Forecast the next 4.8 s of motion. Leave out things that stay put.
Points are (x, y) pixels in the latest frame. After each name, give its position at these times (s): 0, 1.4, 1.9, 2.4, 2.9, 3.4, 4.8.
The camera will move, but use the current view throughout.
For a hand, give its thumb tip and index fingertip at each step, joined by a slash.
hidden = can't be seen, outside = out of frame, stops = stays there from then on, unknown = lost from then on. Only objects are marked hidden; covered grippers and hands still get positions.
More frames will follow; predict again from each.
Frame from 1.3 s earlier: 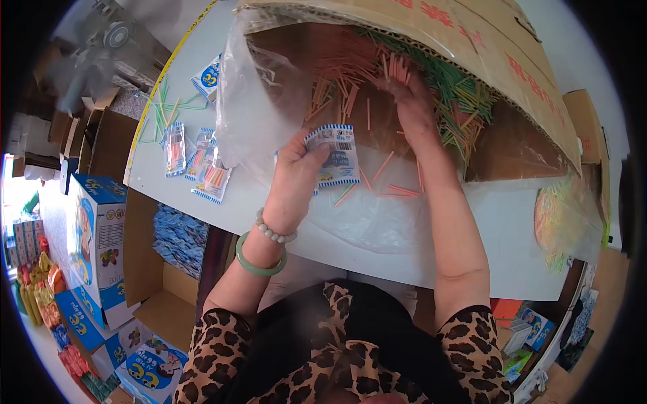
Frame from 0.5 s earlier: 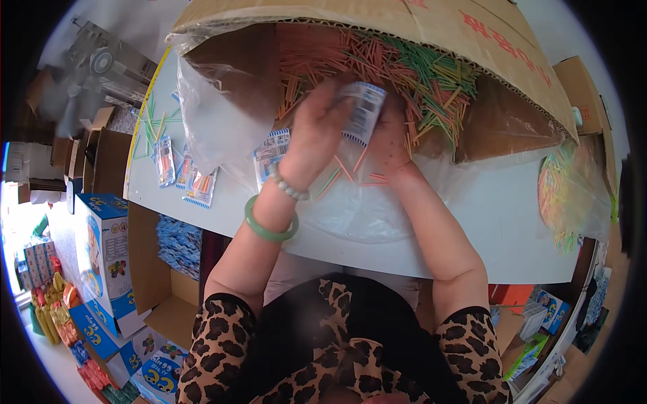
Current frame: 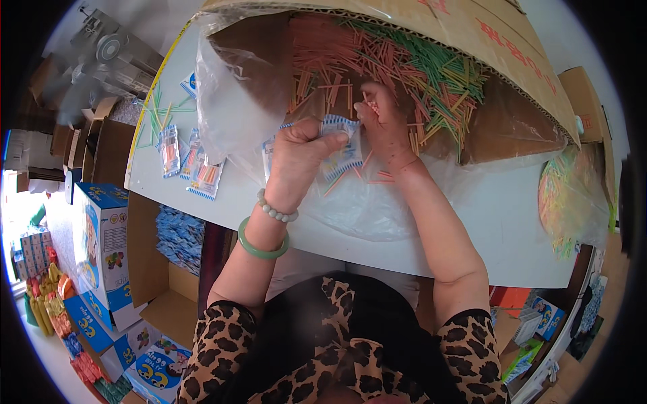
blue and white candy packet: (340, 147) (357, 162) (341, 151) (333, 159) (214, 165) (214, 177) (214, 177)
blue and white candy packet: (271, 157) (271, 157) (271, 157) (271, 157) (286, 156) (306, 150) (305, 157)
bunch of pink candy sticks: (372, 105) (367, 141) (360, 137) hidden hidden hidden hidden
left hand: (340, 137)/(343, 134) (354, 159)/(344, 166) (342, 144)/(351, 138) (328, 165)/(338, 147) (207, 146)/(201, 146) (283, 166)/(276, 167) (302, 147)/(305, 135)
right hand: (365, 105)/(363, 90) (380, 113)/(380, 117) (359, 138)/(352, 120) (356, 166)/(352, 158) (299, 162)/(318, 150) (330, 143)/(334, 140) (312, 58)/(312, 51)

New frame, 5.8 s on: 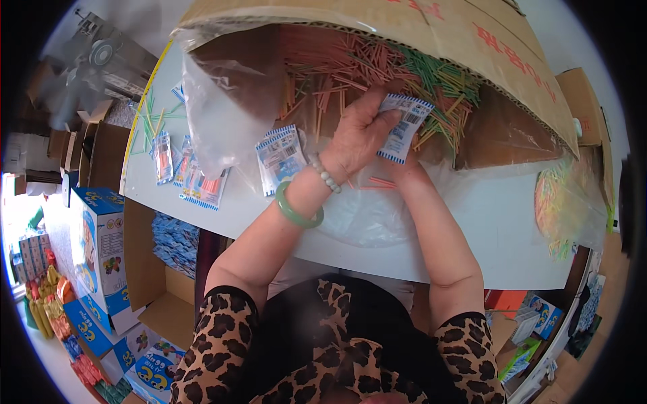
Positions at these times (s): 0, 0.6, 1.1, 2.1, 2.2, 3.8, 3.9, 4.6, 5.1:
blue and white candy packet: (402, 128) (337, 152) (325, 159) (326, 168) (326, 168) (347, 175) (345, 175) (315, 198) (214, 173)
bunch of pink candy sticks: hidden (380, 122) (381, 128) (377, 169) (379, 164) hidden hidden hidden hidden
left hand: (397, 112)/(402, 99) (331, 137)/(340, 132) (317, 144)/(321, 150) (321, 168)/(317, 176) (321, 168)/(317, 176) (347, 172)/(351, 169) (347, 171)/(353, 168) (311, 205)/(314, 181) (216, 167)/(214, 165)
right hand: (386, 104)/(377, 95) (372, 108)/(373, 100) (374, 117)/(370, 103) (367, 137)/(364, 139) (374, 129)/(370, 132) (360, 145)/(353, 150) (357, 149)/(352, 152) (338, 195)/(339, 195) (304, 162)/(318, 155)

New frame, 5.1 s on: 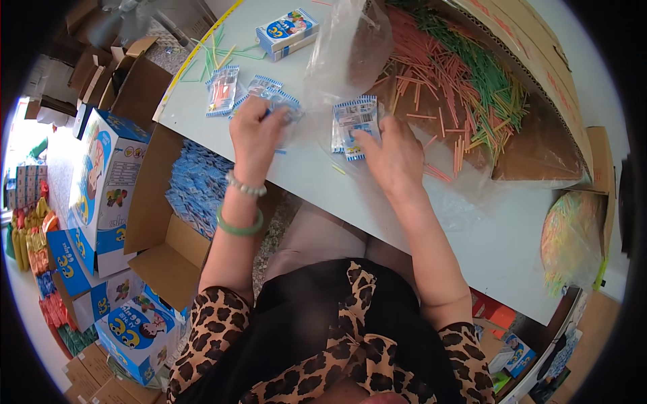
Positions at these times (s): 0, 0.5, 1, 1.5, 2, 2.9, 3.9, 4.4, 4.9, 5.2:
blue and white candy packet: (358, 127) (378, 131) (386, 134) (388, 128) (430, 115) (462, 133) (409, 143) (421, 151) (417, 162) (411, 143)
bunch of pink candy sticks: hidden hidden hidden hidden (453, 82) hidden (459, 129) (455, 136) (436, 142) (428, 145)
left hand: (283, 114)/(281, 111) (340, 150)/(336, 135) (374, 123)/(379, 117) (376, 125)/(385, 115) (414, 108)/(421, 95) (448, 119)/(453, 108) (407, 142)/(394, 145) (417, 159)/(403, 164) (422, 158)/(422, 160) (406, 137)/(416, 140)
right hand: (369, 135)/(382, 132) (395, 128)/(402, 135) (411, 74)/(415, 71) (420, 57)/(419, 54) (442, 92)/(443, 78) (431, 112)/(429, 92) (467, 108)/(464, 107) (462, 124)/(462, 120) (429, 136)/(422, 137) (431, 150)/(429, 125)

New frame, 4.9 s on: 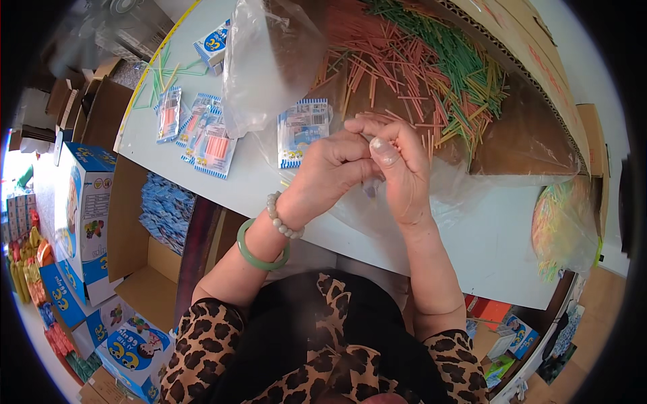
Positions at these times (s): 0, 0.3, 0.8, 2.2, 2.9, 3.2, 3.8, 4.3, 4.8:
blue and white candy packet: (370, 172) (362, 150) (350, 168) (224, 162) stops
left hand: (379, 164)/(379, 166) (356, 142)/(371, 143) (337, 172)/(348, 160) (351, 196)/(357, 186) (364, 201)/(377, 191) (373, 203)/(378, 201) (372, 204)/(373, 203) stops
right hand: (380, 140)/(375, 141) (389, 154)/(384, 124) (361, 186)/(357, 173) (414, 211)/(415, 195) (427, 184)/(436, 159) (396, 131)/(409, 80) (400, 97)/(409, 79) (413, 87)/(413, 76) (403, 103)/(396, 90)

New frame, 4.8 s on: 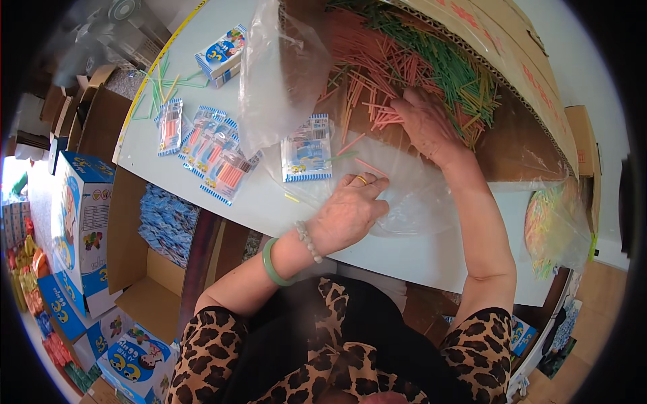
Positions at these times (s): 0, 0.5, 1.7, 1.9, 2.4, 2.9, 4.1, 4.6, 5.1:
blue and white candy packet: (306, 148) (306, 148) (306, 148) (306, 148) (306, 148) (306, 148) (328, 163) (358, 175) (366, 163)
bunch of pink candy sticks: hidden hidden hidden (411, 77) (428, 104) hidden (364, 147) (394, 161) (409, 161)
left hand: (371, 216)/(375, 213) (370, 217)/(374, 215) (428, 102)/(422, 78) (408, 89)/(409, 84) (406, 113)/(402, 110) (429, 125)/(425, 117) (319, 157)/(310, 156) (358, 162)/(348, 167) (358, 164)/(349, 167)
right hand: (402, 115)/(395, 103) (412, 97)/(407, 88) (407, 107)/(413, 95) (402, 109)/(406, 92) (415, 111)/(415, 100) (407, 117)/(409, 98) (350, 154)/(345, 143) (376, 165)/(376, 162) (407, 145)/(407, 141)

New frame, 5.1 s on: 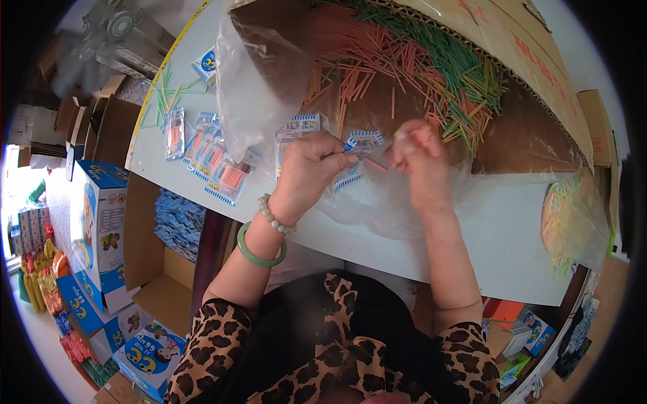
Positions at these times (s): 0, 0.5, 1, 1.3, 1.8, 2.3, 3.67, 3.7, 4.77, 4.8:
blue and white candy packet: (357, 159) (368, 175) (364, 164) (353, 164) (233, 167) (227, 165) stops
blue and white candy packet: (295, 136) (295, 136) (295, 136) (295, 136) (295, 136) (295, 136) (321, 144) (319, 149) (356, 195) (358, 199)
bunch of pink candy sticks: (402, 154) (401, 139) (389, 154) hidden hidden hidden hidden hidden hidden hidden
left hand: (351, 160)/(342, 163) (367, 168)/(360, 173) (359, 155)/(371, 152) (345, 159)/(360, 157) (264, 176)/(263, 173) (181, 134)/(169, 139) (313, 141)/(309, 131) (316, 140)/(315, 130) (364, 197)/(364, 190) (363, 196)/(365, 189)
right hand: (399, 137)/(400, 133) (394, 121)/(387, 127) (377, 161)/(375, 128) (373, 176)/(369, 142) (329, 191)/(325, 180) (352, 189)/(353, 185) (346, 150)/(345, 145) (343, 152)/(342, 147) (377, 80)/(387, 61) (390, 83)/(399, 64)

